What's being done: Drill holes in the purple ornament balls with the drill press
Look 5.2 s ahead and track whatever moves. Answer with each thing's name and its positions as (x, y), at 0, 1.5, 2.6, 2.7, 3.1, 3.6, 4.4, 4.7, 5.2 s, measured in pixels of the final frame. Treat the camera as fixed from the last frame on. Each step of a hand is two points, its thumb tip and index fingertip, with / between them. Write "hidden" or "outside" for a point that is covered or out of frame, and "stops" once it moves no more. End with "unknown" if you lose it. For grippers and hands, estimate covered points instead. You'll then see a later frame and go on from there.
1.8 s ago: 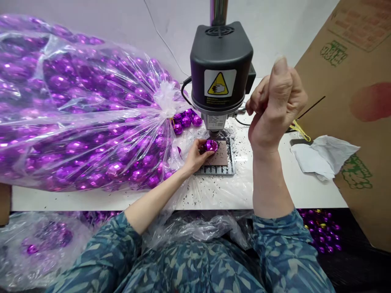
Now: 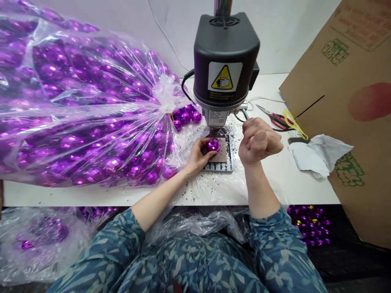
purple ornament ball: (214, 146) (198, 217) hidden hidden hidden hidden hidden hidden hidden
purple ornament ball: (177, 125) (177, 125) (196, 148) (202, 154) (197, 148) (199, 147) (207, 147) (210, 147) (214, 146)
drill press feed lever: (246, 116) (246, 104) (245, 101) (245, 101) (244, 103) (243, 105) (247, 106) stops
left hand: (216, 151)/(210, 141) (197, 209)/(205, 208) (198, 144)/(194, 140) (204, 150)/(200, 145) (198, 142)/(197, 138) (198, 143)/(197, 139) (210, 153)/(206, 141) (212, 153)/(210, 139) (218, 152)/(211, 140)
right hand: (257, 134)/(250, 146) (299, 31)/(272, 77) (310, 26)/(274, 79) (306, 31)/(274, 79) (300, 31)/(275, 80) (306, 35)/(274, 81) (281, 39)/(275, 79) (284, 38)/(274, 79) (285, 38)/(276, 82)

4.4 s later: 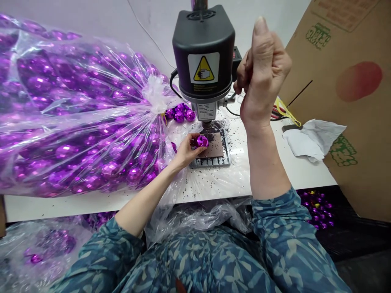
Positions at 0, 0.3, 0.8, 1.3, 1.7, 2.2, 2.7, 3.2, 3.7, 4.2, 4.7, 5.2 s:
purple ornament ball: (202, 142) (206, 141) (209, 140) (208, 139) (207, 138) (207, 139) (194, 218) hidden hidden hidden hidden hidden
purple ornament ball: hidden hidden hidden hidden hidden hidden hidden hidden (189, 118) (188, 128) (201, 142) (207, 138)
drill press feed lever: (233, 96) (234, 97) (234, 95) (230, 98) (231, 101) (232, 102) (228, 97) (226, 93) (227, 92) (226, 95) (228, 98) (230, 97)
left hand: (206, 148)/(201, 137) (209, 149)/(205, 135) (214, 147)/(206, 135) (214, 147)/(206, 136) (214, 147)/(206, 136) (214, 147)/(207, 136) (194, 228)/(200, 219) (184, 122)/(187, 117) (191, 124)/(191, 112) (185, 126)/(186, 118) (204, 145)/(200, 136) (208, 144)/(204, 133)
right hand: (256, 24)/(256, 66) (258, 24)/(255, 65) (259, 23)/(257, 68) (260, 66)/(247, 116) (254, 101)/(248, 132) (254, 105)/(246, 132) (260, 47)/(247, 89) (268, 35)/(251, 90) (266, 33)/(252, 93) (267, 39)/(252, 94) (266, 46)/(253, 95) (269, 51)/(256, 95)

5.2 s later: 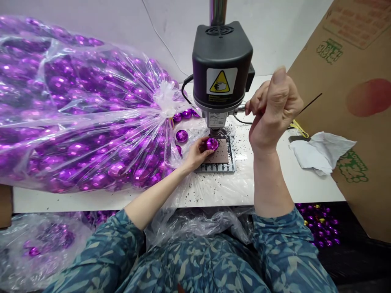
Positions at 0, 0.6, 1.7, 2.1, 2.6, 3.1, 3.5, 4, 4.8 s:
purple ornament ball: (181, 137) (181, 137) (181, 137) (181, 137) (181, 137) (184, 132) (201, 147) (207, 145) (214, 147)
left hand: (214, 150)/(210, 138) (218, 153)/(212, 141) (218, 154)/(212, 142) (216, 154)/(209, 143) (192, 229)/(204, 227) (187, 137)/(190, 131) (198, 145)/(200, 137) (208, 146)/(203, 137) (218, 154)/(211, 144)
right hand: (286, 71)/(268, 108) (292, 70)/(263, 113) (261, 126)/(251, 145) (281, 76)/(258, 117) (286, 65)/(266, 103) (283, 62)/(265, 104) (284, 64)/(263, 104) (282, 70)/(257, 100) (286, 74)/(259, 105)

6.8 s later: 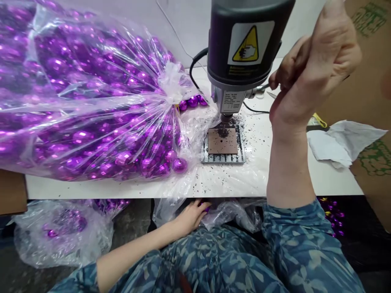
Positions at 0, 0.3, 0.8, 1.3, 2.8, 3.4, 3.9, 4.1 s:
purple ornament ball: (206, 209) (200, 203) hidden hidden hidden hidden hidden hidden
purple ornament ball: hidden hidden hidden (201, 108) (224, 138) stops
drill press feed lever: (264, 88) (264, 87) (269, 81) (272, 74) (275, 83) (268, 90) (267, 97) (269, 85)
left hand: (204, 212)/(211, 204) (198, 218)/(204, 217) unknown
right hand: (346, 13)/(293, 47) outside/(306, 62) outside/(303, 71) outside/(302, 74) outside/(299, 83) (305, 85)/(281, 124) (288, 108)/(271, 134) (318, 53)/(283, 109)

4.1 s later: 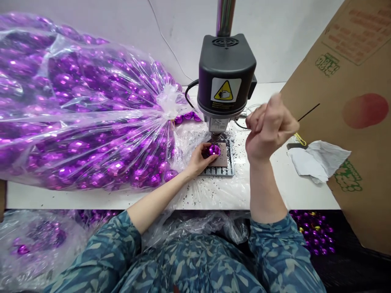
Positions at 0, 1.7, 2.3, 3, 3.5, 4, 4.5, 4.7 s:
purple ornament ball: hidden hidden (201, 148) (213, 149) (215, 151) stops
right hand: (271, 102)/(256, 135) (281, 88)/(261, 126) (277, 92)/(261, 126) (276, 93)/(261, 126) (276, 94)/(262, 125) (271, 116)/(258, 144) (258, 138)/(250, 153) (274, 102)/(255, 135)

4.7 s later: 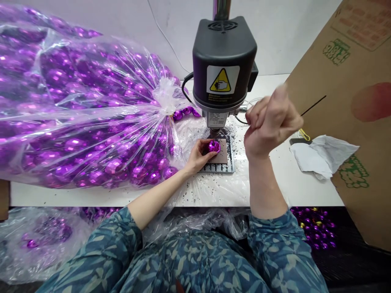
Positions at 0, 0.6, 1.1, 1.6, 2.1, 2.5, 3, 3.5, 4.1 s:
purple ornament ball: hidden hidden hidden (193, 119) (203, 145) (209, 142) (214, 146) stops
left hand: (219, 152)/(211, 143) (184, 230)/(198, 227) (190, 120)/(194, 112) (197, 126)/(197, 117) (203, 141)/(202, 137) (212, 146)/(207, 137) (217, 155)/(212, 142) stops
right hand: (278, 90)/(256, 129) (300, 52)/(261, 91) (294, 40)/(268, 97) (295, 43)/(270, 98) (300, 52)/(269, 100) (302, 58)/(263, 99) (297, 62)/(262, 100) (288, 80)/(264, 123) (263, 122)/(256, 145)

